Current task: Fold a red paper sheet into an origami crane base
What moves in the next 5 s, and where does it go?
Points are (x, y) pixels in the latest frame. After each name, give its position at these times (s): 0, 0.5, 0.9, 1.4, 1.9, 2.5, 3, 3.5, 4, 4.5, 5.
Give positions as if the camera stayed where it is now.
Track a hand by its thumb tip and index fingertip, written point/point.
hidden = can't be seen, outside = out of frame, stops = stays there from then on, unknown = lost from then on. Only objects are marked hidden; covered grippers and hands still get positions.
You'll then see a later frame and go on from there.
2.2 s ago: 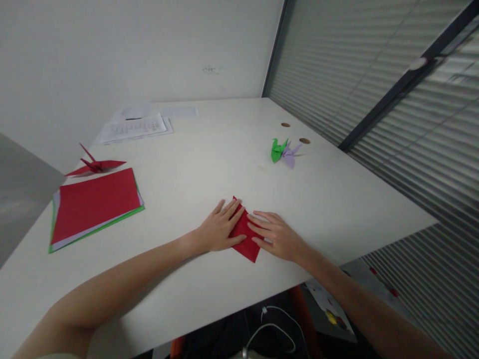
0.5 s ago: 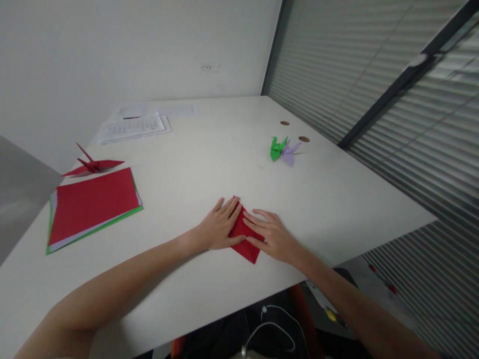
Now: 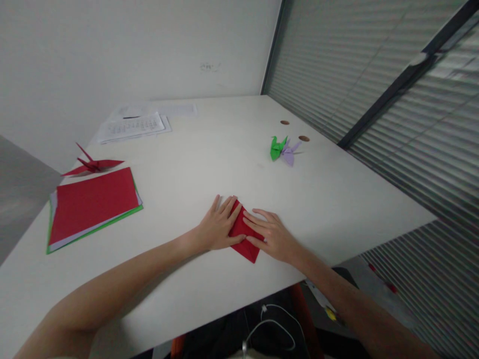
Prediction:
folded red origami paper: (245, 232) (245, 232) (244, 232) (243, 229) (231, 216) (232, 217) (234, 217) (236, 216) (235, 209) stops
left hand: (245, 237)/(241, 206) (245, 238)/(243, 206) (246, 236)/(244, 205) (244, 235)/(240, 203) (232, 220)/(231, 194) (240, 233)/(233, 194) (240, 234)/(233, 194) (240, 236)/(235, 194) (242, 232)/(239, 205) (255, 252)/(243, 212) (265, 285)/(252, 229)
right hand: (248, 238)/(240, 219) (247, 237)/(241, 219) (245, 240)/(241, 219) (243, 238)/(239, 216) (239, 215)/(228, 202) (239, 216)/(228, 203) (247, 226)/(237, 211) (251, 242)/(239, 225) (250, 222)/(240, 217) (216, 187)/(226, 194) (218, 182)/(224, 187)

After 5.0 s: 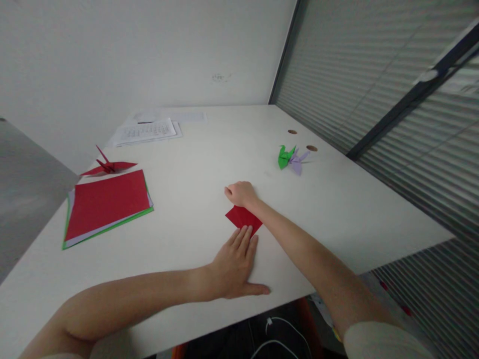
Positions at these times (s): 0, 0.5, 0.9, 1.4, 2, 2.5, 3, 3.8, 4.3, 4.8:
folded red origami paper: (243, 214) (244, 215) (244, 215) (244, 215) (244, 215) (243, 214) (243, 211) (240, 215) (238, 207) (233, 205)
left hand: (272, 296)/(259, 237) (236, 228)/(248, 229) (240, 237)/(248, 232) (250, 246)/(252, 226) (243, 234)/(240, 232) (249, 245)/(245, 239) (249, 237)/(248, 228) (245, 232)/(245, 211) (231, 211)/(233, 202) (231, 219)/(233, 206)
right hand: (226, 188)/(231, 192) (227, 188)/(230, 192) (227, 188)/(230, 193) (227, 188)/(230, 192) (227, 188)/(230, 192) (226, 188)/(230, 192) (245, 185)/(246, 184) (240, 205)/(237, 203) (244, 199)/(238, 198) (238, 200)/(234, 196)

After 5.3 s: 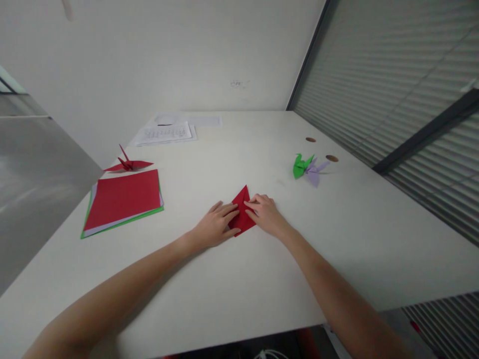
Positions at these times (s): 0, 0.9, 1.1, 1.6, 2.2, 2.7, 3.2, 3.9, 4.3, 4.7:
folded red origami paper: (241, 212) (241, 213) (242, 213) (243, 212) (240, 210) (237, 206) (235, 204) (240, 210) (242, 198) (241, 212)
left hand: (240, 231)/(241, 213) (240, 237)/(240, 212) (241, 238)/(241, 211) (241, 238)/(241, 211) (240, 231)/(246, 222) (233, 223)/(237, 220) (236, 225)/(236, 218) (238, 227)/(245, 204) (234, 200)/(233, 201) (230, 212)/(236, 196)
right hand: (247, 211)/(242, 205) (246, 211)/(234, 202) (246, 211)/(234, 199) (250, 210)/(251, 214) (251, 208)/(251, 209) (253, 203)/(252, 208) (246, 220)/(242, 212) (249, 206)/(245, 204) (262, 192)/(269, 169) (248, 209)/(254, 184)

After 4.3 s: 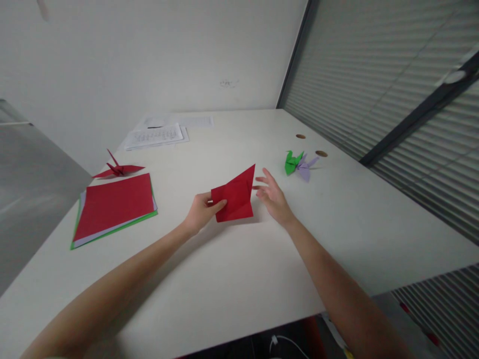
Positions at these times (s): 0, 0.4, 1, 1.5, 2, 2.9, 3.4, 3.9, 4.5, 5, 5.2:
folded red origami paper: (236, 197) (236, 211) (235, 213) (229, 209) (230, 207) (240, 210) (239, 208) (239, 210) (239, 208) (241, 207) (243, 210)
left hand: (228, 200)/(227, 200) (226, 211)/(231, 195) (234, 232)/(237, 209) (226, 226)/(230, 222) (224, 214)/(226, 216) (230, 218)/(235, 208) (231, 217)/(229, 200) (232, 219)/(229, 199) (233, 220)/(232, 203) (230, 215)/(229, 202) (229, 215)/(230, 205)
right hand: (256, 190)/(261, 167) (243, 207)/(248, 182) (240, 228)/(237, 221) (242, 210)/(240, 213) (239, 216)/(235, 208) (249, 191)/(243, 186) (245, 198)/(252, 182) (246, 193)/(249, 183) (236, 216)/(250, 178) (247, 207)/(245, 207) (249, 222)/(235, 216)

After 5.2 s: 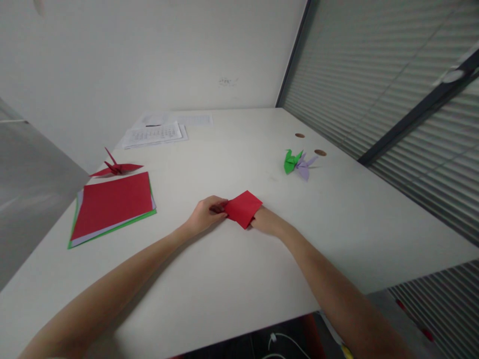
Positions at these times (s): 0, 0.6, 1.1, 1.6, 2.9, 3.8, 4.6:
folded red origami paper: (242, 209) (241, 210) (238, 209) (231, 207) (232, 201) (233, 205) (229, 213)
left hand: (228, 214)/(229, 204) (227, 212)/(227, 203) (230, 213)/(229, 203) (236, 218)/(231, 195) (231, 216)/(232, 213) (233, 215)/(232, 211) (233, 201)/(235, 207)
right hand: (248, 220)/(234, 215) (247, 221)/(230, 212) (243, 213)/(234, 211) (234, 217)/(224, 210) (241, 205)/(245, 199) (238, 211)/(236, 197) (236, 206)/(231, 201)

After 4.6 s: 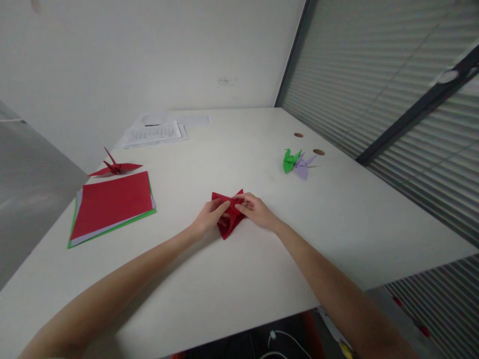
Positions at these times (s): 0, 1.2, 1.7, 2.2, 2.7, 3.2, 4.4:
folded red origami paper: (228, 211) (228, 207) (232, 212) (230, 214) (241, 204) (241, 198) (234, 197)
left hand: (232, 200)/(234, 206) (222, 201)/(222, 192) (220, 201)/(226, 199) (231, 207)/(233, 194) (231, 206)/(228, 184) (225, 195)/(208, 173) (237, 212)/(225, 180)
right hand: (235, 204)/(230, 200) (237, 204)/(234, 193) (243, 203)/(237, 199) (242, 206)/(240, 204) (248, 192)/(254, 191) (249, 190)/(255, 189) (238, 204)/(235, 190)

